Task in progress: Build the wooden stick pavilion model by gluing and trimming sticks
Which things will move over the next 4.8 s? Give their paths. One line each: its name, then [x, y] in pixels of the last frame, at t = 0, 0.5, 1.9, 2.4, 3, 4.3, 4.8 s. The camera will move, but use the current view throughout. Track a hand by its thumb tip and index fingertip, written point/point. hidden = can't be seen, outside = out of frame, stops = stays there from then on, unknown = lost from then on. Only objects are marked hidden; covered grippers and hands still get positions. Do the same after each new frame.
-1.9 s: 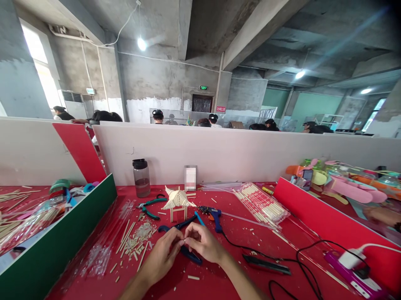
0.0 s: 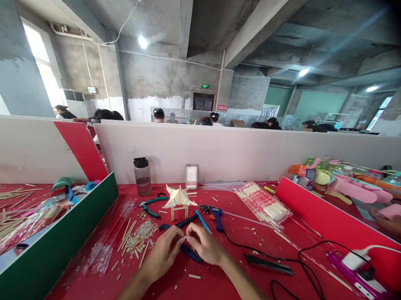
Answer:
dark blue cutting pliers: [189, 253] [189, 253] [189, 253] [178, 243] [178, 244] [182, 235] [184, 235]
light blue pen: [204, 222] [202, 220] [203, 221] [201, 217] [208, 243] stops
left hand: [184, 237]/[184, 243] [185, 238]/[185, 243] [175, 232]/[175, 237] [173, 233]/[173, 240] [173, 234]/[174, 240] [170, 257]/[175, 257] [174, 257]/[182, 254]
right hand: [187, 238]/[190, 241] [184, 237]/[188, 240] [204, 228]/[203, 225] [191, 242]/[193, 225] [185, 265]/[186, 222] [192, 230]/[191, 219] [196, 220]/[192, 216]

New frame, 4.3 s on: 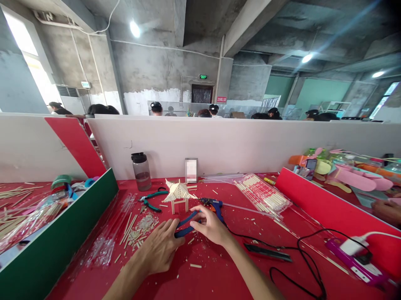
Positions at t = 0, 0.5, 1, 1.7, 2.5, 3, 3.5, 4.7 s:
left hand: [171, 249]/[176, 249] [175, 249]/[182, 246] [175, 250]/[183, 247] [174, 249]/[180, 246] [174, 253]/[182, 245] stops
right hand: [192, 223]/[190, 213] [196, 213]/[192, 209] [197, 208]/[195, 208] [194, 215]/[189, 210] [195, 215]/[189, 212] [196, 215]/[189, 211] [196, 213]/[188, 214] [200, 207]/[190, 213]

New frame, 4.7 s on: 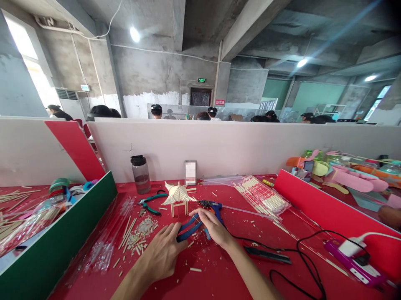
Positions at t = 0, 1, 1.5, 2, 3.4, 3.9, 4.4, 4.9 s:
dark blue cutting pliers: [185, 232] [185, 235] [185, 234] [185, 233] [183, 231] [180, 238] [175, 239] [175, 238]
left hand: [175, 258]/[184, 248] [177, 257]/[182, 254] [177, 256]/[183, 253] [176, 256]/[183, 250] [174, 261]/[187, 246] [172, 249]/[177, 254] [175, 228]/[178, 232] [175, 229]/[176, 231]
right hand: [200, 209]/[190, 215] [205, 227]/[197, 216] [203, 225]/[194, 212] [204, 226]/[193, 217] [193, 227]/[190, 228] [194, 246]/[186, 218] [195, 255]/[188, 213] [190, 259]/[188, 221]

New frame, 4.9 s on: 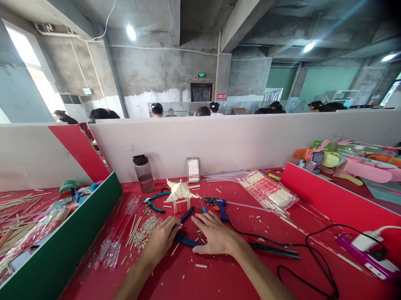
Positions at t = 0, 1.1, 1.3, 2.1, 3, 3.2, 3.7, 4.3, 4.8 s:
blue hot glue gun: [219, 204] [219, 204] [219, 204] [217, 201] [225, 186] [223, 183] [219, 198] [208, 210] [207, 209]
left hand: [179, 226]/[180, 228] [183, 230]/[186, 229] [185, 231]/[187, 232] [182, 226]/[184, 227] [176, 216]/[178, 217] [175, 194]/[175, 197] [177, 194]/[178, 196] stops
right hand: [195, 255]/[192, 218] [191, 227]/[187, 227] [190, 227]/[188, 230] [210, 206]/[211, 208] [227, 191]/[226, 195] [225, 194]/[222, 190] [214, 202]/[210, 205] [204, 211]/[208, 216] [202, 209]/[207, 215]

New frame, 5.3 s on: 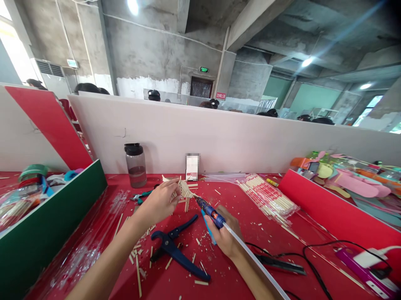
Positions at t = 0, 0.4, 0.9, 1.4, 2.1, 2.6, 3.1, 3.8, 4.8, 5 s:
blue hot glue gun: [214, 215] [215, 216] [213, 215] [213, 216] [214, 216] [216, 215] [217, 221] [235, 192] [217, 201] [230, 198]
right hand: [207, 215]/[213, 223] [208, 216]/[212, 223] [207, 215]/[211, 222] [208, 215]/[212, 223] [208, 216]/[213, 224] [210, 219]/[210, 217] [218, 221]/[211, 233] [239, 207]/[231, 205] [217, 209]/[221, 208] [208, 199]/[206, 195]

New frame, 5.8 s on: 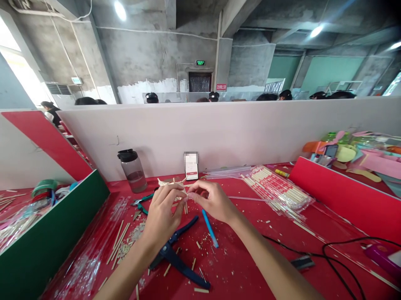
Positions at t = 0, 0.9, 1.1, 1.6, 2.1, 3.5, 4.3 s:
left hand: [185, 198]/[186, 199] [185, 203]/[185, 203] [187, 204]/[187, 202] [187, 202]/[187, 200] [186, 201]/[186, 199] [184, 201]/[186, 199] [162, 191]/[167, 186]
right hand: [188, 193]/[187, 196] [194, 201]/[189, 188] [191, 203]/[186, 191] [191, 200]/[184, 194] [192, 199]/[186, 197] [192, 202]/[186, 197] [188, 202]/[187, 197]

